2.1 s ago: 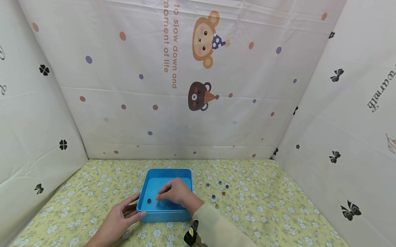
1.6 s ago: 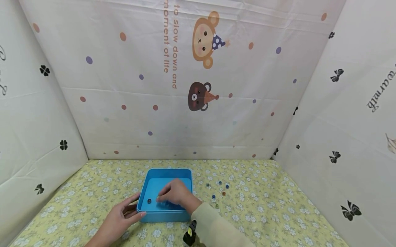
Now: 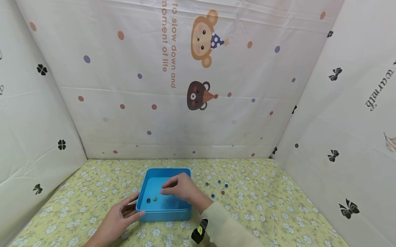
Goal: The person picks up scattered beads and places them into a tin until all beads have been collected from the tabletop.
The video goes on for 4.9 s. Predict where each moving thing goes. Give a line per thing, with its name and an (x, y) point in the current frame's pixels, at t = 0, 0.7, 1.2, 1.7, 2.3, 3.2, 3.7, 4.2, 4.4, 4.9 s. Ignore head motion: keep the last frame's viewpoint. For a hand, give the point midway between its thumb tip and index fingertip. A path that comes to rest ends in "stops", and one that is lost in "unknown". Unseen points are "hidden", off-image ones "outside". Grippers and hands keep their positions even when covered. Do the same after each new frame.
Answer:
right hand: (161, 192) (178, 184) (188, 183) (201, 183) (218, 181) (230, 179) (230, 182) (227, 185) (227, 187) (227, 188)

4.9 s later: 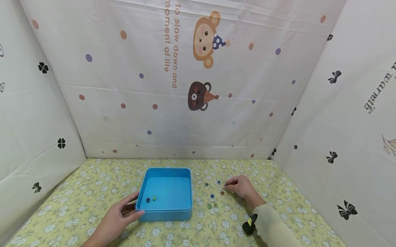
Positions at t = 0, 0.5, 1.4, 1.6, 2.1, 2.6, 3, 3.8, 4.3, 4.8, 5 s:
dark blue glass bead: (226, 185) (226, 184) (226, 184) (226, 183) (225, 181) (220, 181) (215, 180) (204, 181) (197, 182) (192, 181) (191, 180)
right hand: (226, 189) (227, 189) (227, 188) (227, 187) (227, 184) (221, 184) (216, 184) (204, 184) (197, 185) (192, 184) (191, 184)

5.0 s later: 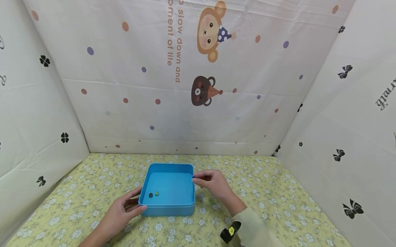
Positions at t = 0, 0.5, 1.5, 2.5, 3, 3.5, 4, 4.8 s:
dark blue glass bead: (194, 177) (188, 177) (174, 178) (165, 183) (163, 186) (164, 186) (160, 195) (160, 195)
right hand: (194, 181) (189, 180) (173, 182) (164, 187) (161, 190) (163, 190) (162, 189) (171, 178)

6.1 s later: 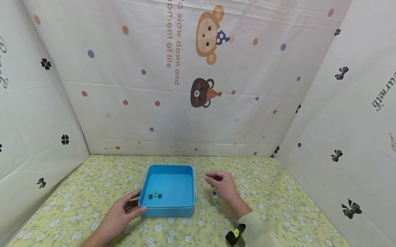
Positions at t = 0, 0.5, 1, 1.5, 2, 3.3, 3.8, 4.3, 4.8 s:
right hand: (206, 178) (217, 180) (222, 183) (225, 187) (224, 189) (226, 193) stops

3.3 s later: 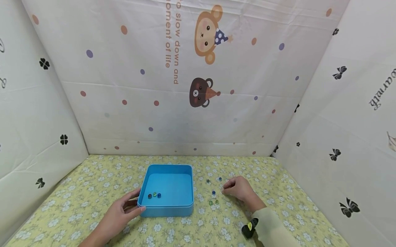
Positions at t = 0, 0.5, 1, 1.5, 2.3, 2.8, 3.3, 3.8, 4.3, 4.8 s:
amber glass bead: (223, 189) (224, 190) (224, 189) (223, 189) (221, 186) (220, 185) (217, 183) (213, 182) (209, 181) (206, 180)
right hand: (225, 193) (225, 193) (225, 192) (224, 193) (221, 190) (220, 188) (217, 186) (213, 185) (209, 184) (205, 183)

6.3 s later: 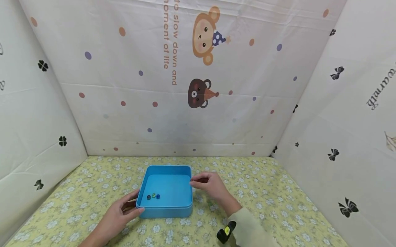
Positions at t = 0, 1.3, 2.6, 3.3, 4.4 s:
amber glass bead: (192, 180) (178, 180) (164, 183) (164, 189) (162, 194)
right hand: (191, 184) (177, 183) (163, 188) (162, 192) (164, 183)

